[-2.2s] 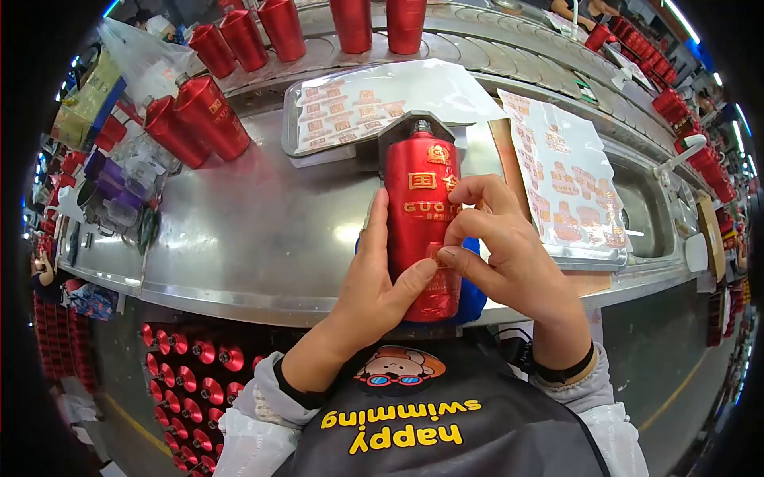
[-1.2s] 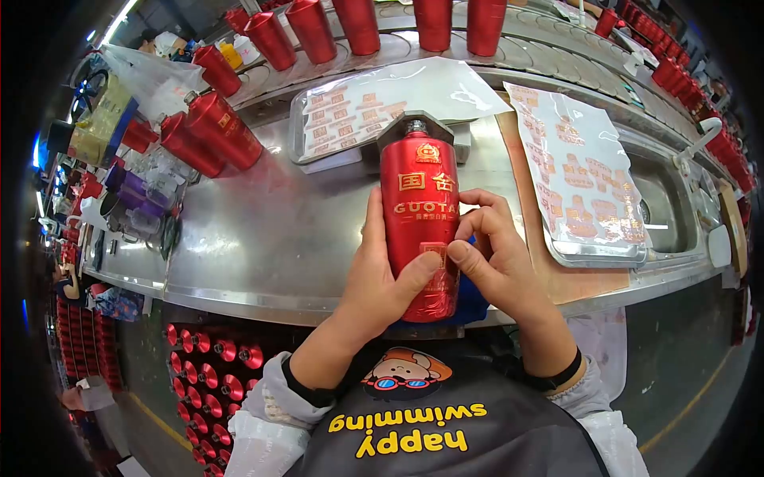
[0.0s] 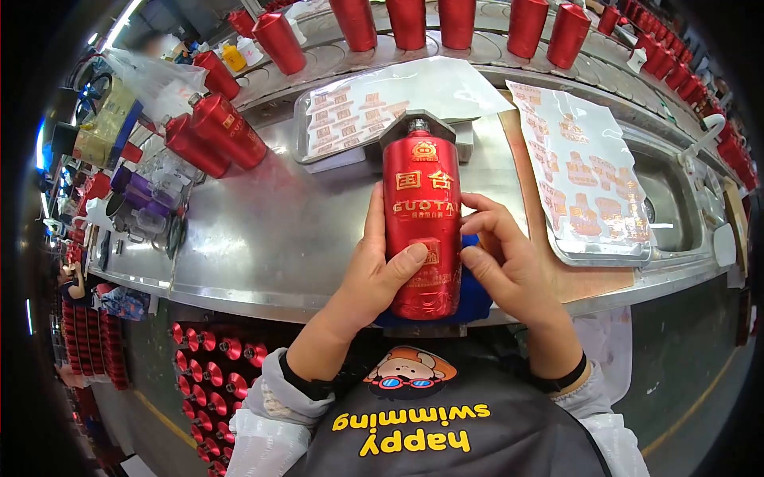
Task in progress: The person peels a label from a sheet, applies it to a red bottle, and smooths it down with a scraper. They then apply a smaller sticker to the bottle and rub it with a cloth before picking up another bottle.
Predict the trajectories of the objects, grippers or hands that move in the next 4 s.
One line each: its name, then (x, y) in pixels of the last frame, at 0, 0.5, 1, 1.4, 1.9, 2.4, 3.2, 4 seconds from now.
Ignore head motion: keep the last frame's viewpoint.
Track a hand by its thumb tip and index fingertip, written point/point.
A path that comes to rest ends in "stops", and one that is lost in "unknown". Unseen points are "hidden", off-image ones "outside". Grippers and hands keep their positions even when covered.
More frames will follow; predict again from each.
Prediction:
yellow plastic scraper: hidden (512, 235) (505, 241) (499, 246) (492, 251) (490, 244) hidden hidden
left hand: (424, 241)/(387, 183) (440, 246)/(385, 185) (442, 264)/(378, 188) (444, 257)/(377, 184) (428, 238)/(383, 180) stops
right hand: (466, 252)/(467, 229) (509, 224)/(497, 188) (464, 242)/(461, 198) (462, 243)/(460, 199) (497, 235)/(488, 208) (492, 240)/(480, 208) (482, 253)/(470, 219) (464, 270)/(440, 244)

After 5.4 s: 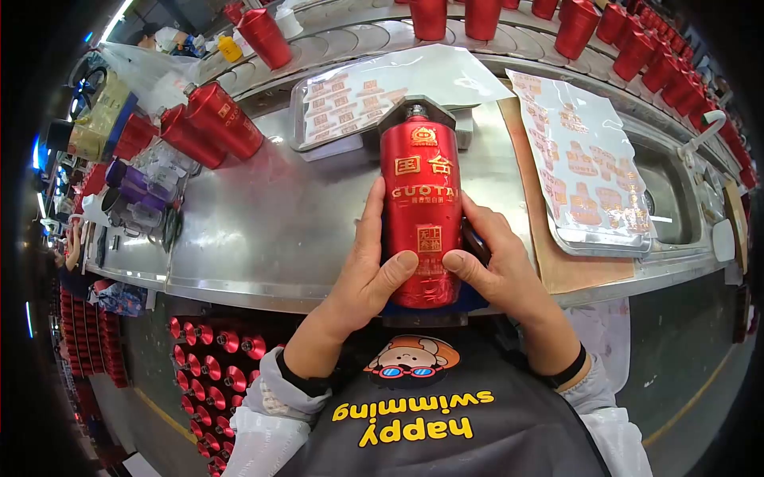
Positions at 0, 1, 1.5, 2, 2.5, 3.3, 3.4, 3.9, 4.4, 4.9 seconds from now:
yellow plastic scraper: (474, 242) (474, 246) (500, 238) (479, 251) (457, 265) (500, 248) (504, 241) (481, 188) (487, 194) (476, 179)
small white cloth: hidden (401, 279) (421, 258) (406, 204) (404, 265) (406, 235) (404, 229) (395, 234) (418, 158) (409, 117)
left hand: (415, 257)/(380, 180) (416, 312)/(425, 277) (429, 307)/(448, 264) (408, 257)/(404, 194) (429, 326)/(412, 259) (414, 290)/(433, 242) (413, 287)/(432, 241) (411, 294)/(426, 234) (423, 217)/(444, 165) (415, 161)/(428, 125)
right hand: (441, 263)/(462, 193) (444, 270)/(461, 196) (500, 227)/(511, 213) (456, 236)/(465, 220) (462, 257)/(464, 243) (500, 236)/(504, 219) (504, 230)/(509, 212) (473, 172)/(475, 157) (489, 173)/(490, 167) (476, 160)/(477, 149)

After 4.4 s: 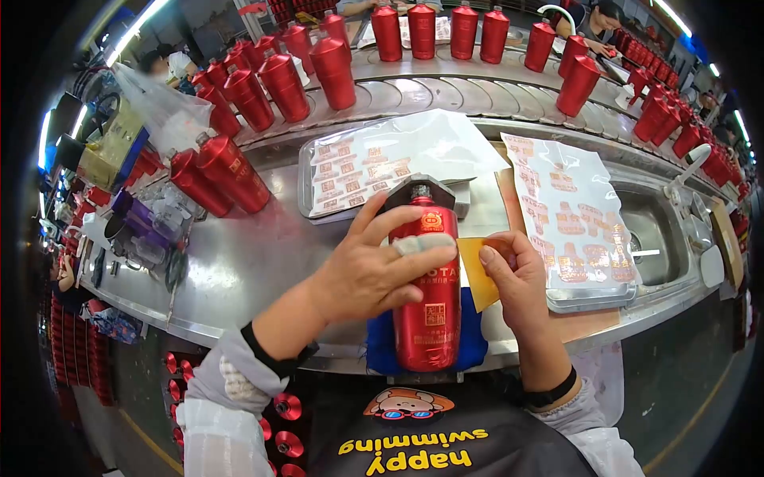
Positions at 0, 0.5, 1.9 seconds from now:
yellow plastic scraper: (481, 270) (472, 262) (428, 378)
small white cloth: (423, 243) (416, 204) hidden
left hand: (426, 296)/(445, 249) (421, 249)/(432, 209) (401, 188)/(417, 194)
right hand: (484, 251)/(485, 243) (473, 245)/(474, 235) (447, 383)/(445, 373)

